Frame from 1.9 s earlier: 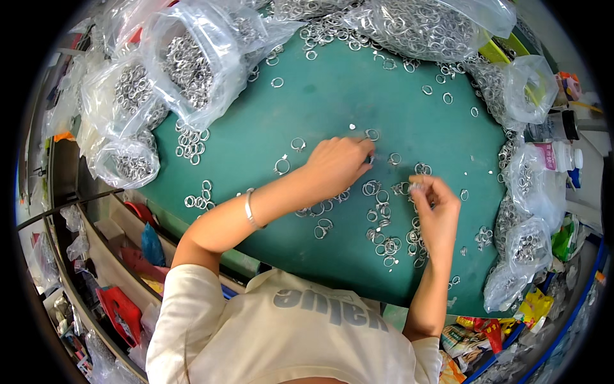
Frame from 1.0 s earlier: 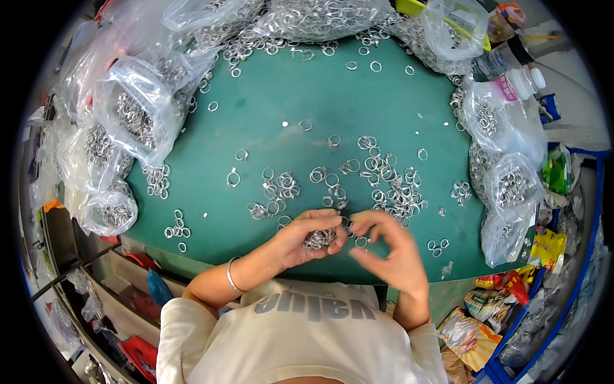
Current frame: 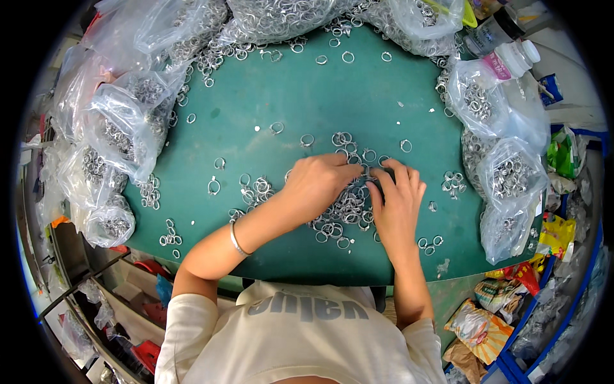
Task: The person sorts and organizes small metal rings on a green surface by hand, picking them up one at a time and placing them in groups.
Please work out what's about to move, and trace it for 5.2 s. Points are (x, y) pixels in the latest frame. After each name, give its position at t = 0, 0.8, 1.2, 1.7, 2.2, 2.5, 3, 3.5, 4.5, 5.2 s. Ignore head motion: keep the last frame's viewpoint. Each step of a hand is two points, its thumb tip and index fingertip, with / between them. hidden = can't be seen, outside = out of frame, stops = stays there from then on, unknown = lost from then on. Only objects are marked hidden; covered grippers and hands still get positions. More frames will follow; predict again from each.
left hand: (354, 179)/(359, 170) (344, 168)/(342, 181) (317, 202)/(329, 211) (327, 237)/(335, 222) (337, 230)/(338, 222) (301, 215)/(298, 205) (285, 207)/(284, 193) (320, 226)/(320, 214) (315, 207)/(315, 195) (333, 149)/(335, 136)
right hand: (375, 186)/(379, 173) (378, 185)/(374, 174) (374, 182)/(365, 168) (424, 231)/(422, 219) (369, 231)/(374, 205) (351, 217)/(347, 197) (367, 198)/(368, 184) (370, 185)/(368, 163) (388, 201)/(388, 187) (372, 164)/(374, 150)

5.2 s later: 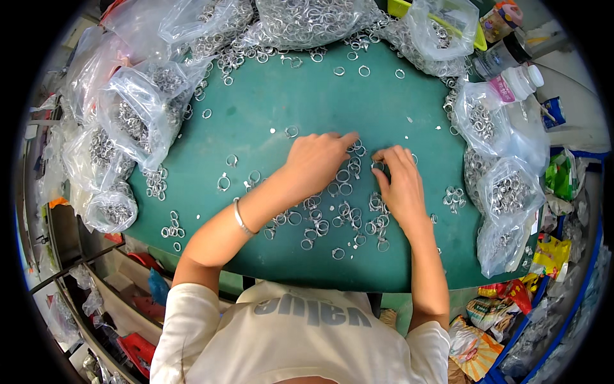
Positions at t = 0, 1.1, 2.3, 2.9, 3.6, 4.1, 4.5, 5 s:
handful of silver rings: hidden hidden (222, 259) hidden hidden (242, 209) (249, 227) (260, 250)
silver ring: (378, 165) (359, 176) (234, 230) (183, 181) hidden hidden hidden hidden
left hand: (343, 158)/(346, 145) (315, 156)/(316, 148) (231, 250)/(235, 237) (199, 244)/(182, 235) (229, 230)/(223, 218) (251, 202)/(248, 193) (280, 228)/(273, 213) (265, 225)/(272, 230)
right hand: (379, 175)/(381, 161) (364, 185)/(358, 168) (241, 237)/(227, 222) (190, 188)/(180, 178) (323, 212)/(311, 198) (312, 225)/(304, 206) (298, 225)/(284, 208) (294, 227)/(286, 216)

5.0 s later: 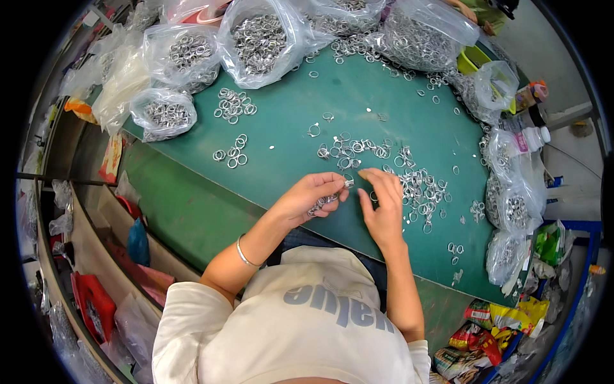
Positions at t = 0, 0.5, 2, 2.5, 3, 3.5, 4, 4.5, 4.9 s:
handful of silver rings: (322, 203) hidden (368, 212) (385, 214) (383, 208) (381, 201) (375, 236) (360, 252) (368, 236)
interlocked silver rings: hidden hidden (404, 210) (403, 210) (402, 215) (405, 211) (405, 225) (389, 246) (395, 247)
left hand: (340, 179)/(343, 186) (332, 181)/(336, 178) (382, 219)/(385, 199) (397, 220)/(398, 204) (392, 223)/(390, 215) (401, 203)/(399, 209) (398, 214)/(397, 225) (386, 236)/(392, 238) (388, 243)/(391, 242)
right hand: (361, 191)/(362, 176) (352, 195)/(353, 182) (406, 211)/(409, 207) (406, 213)/(412, 207) (406, 215)/(410, 205) (401, 216)/(406, 204) (406, 231)/(409, 221) (394, 249)/(399, 239) (403, 250)/(408, 238)

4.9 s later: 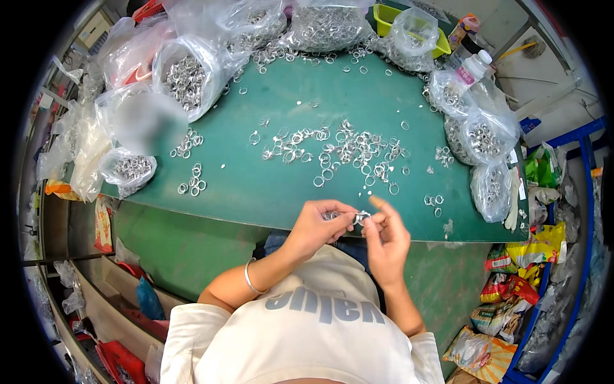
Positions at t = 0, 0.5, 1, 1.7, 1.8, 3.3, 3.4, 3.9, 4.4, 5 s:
handful of silver rings: (331, 217) (337, 229) (291, 184) (298, 208) (298, 208) (297, 227) (298, 224) (299, 207) hidden hidden
interlocked silver rings: (361, 218) (364, 204) (356, 184) hidden hidden hidden hidden hidden hidden hidden
left hand: (352, 217)/(357, 215) (356, 204)/(362, 204) (308, 176)/(308, 171) (317, 203)/(318, 203) (316, 202)/(316, 202) (301, 201)/(314, 212) (301, 196)/(316, 208) (313, 196)/(322, 191) (323, 195)/(327, 182) (323, 175)/(325, 166)
right hand: (369, 218)/(369, 204) (370, 205)/(365, 195) (357, 186)/(355, 180) (334, 184)/(336, 173) (333, 181)/(332, 170) (331, 193)/(323, 177) (329, 194)/(322, 180) (337, 165)/(335, 148) (372, 161)/(367, 144) (342, 156)/(347, 146)

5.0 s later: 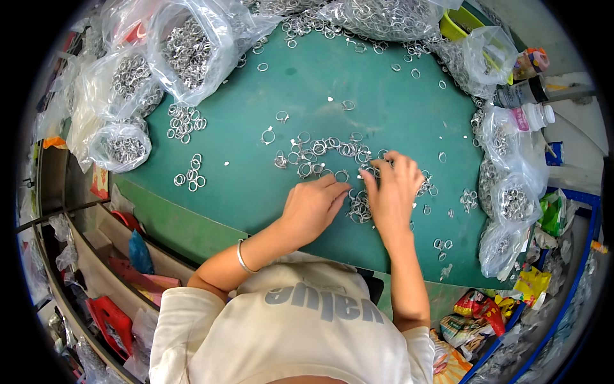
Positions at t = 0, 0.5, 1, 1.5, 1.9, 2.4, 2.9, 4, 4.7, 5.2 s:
handful of silver rings: hidden (327, 208) (337, 199) (348, 189) (356, 181) (359, 228) (359, 228) (345, 232) (330, 184) (322, 161)
left hand: (344, 195)/(348, 186) (341, 204)/(344, 195) (365, 199)/(369, 189) (381, 181)/(384, 175) (371, 190)/(371, 179) (370, 212)/(383, 209) (377, 236)/(385, 231) (366, 246)/(367, 245) (352, 162)/(359, 168) (358, 94)/(361, 89)
right hand: (369, 173)/(377, 165) (423, 204)/(427, 198) (398, 171)/(406, 161) (460, 209)/(467, 202) (403, 194)/(411, 175) (373, 228)/(380, 207) (385, 199)/(404, 176) (418, 169)/(412, 154) (424, 177)/(429, 163) (428, 162)/(434, 145)

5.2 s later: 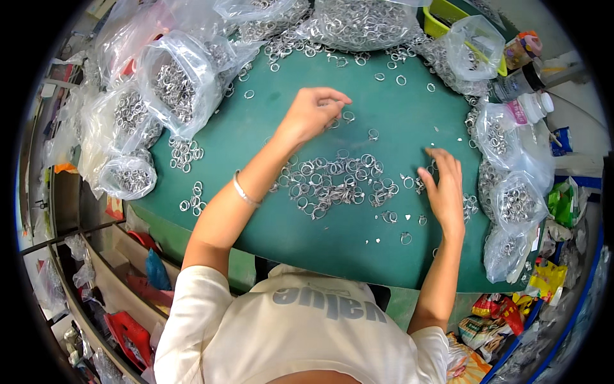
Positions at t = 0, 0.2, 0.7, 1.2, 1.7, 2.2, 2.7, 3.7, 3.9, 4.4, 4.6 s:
handful of silver rings: (311, 181) (308, 173) (279, 198) (285, 219) (307, 236) (334, 212) (321, 219) (322, 244) (320, 237) (317, 226) (314, 241)
tangled cluster of silver rings: hidden hidden (393, 206) (364, 198) (371, 207) (363, 211) (352, 218) (361, 224) (354, 232) (344, 227) (343, 225)
left hand: (342, 111)/(346, 105) (325, 173)/(329, 164) (295, 197)/(299, 192) (309, 213)/(316, 211) (331, 229)/(334, 231) (355, 212)/(358, 200) (342, 218)/(344, 212) (342, 234)/(345, 227) (333, 235)/(341, 231) (333, 221)/(337, 223) (333, 219)/(336, 224)
right hand: (421, 171)/(427, 153) (409, 203)/(416, 176) (392, 213)/(397, 196) (365, 200)/(364, 191) (377, 210)/(378, 202) (363, 218)/(365, 205) (354, 230)/(354, 212) (359, 228)/(362, 214) (360, 230)/(352, 219) (348, 231)/(343, 226) (345, 231)/(341, 226)

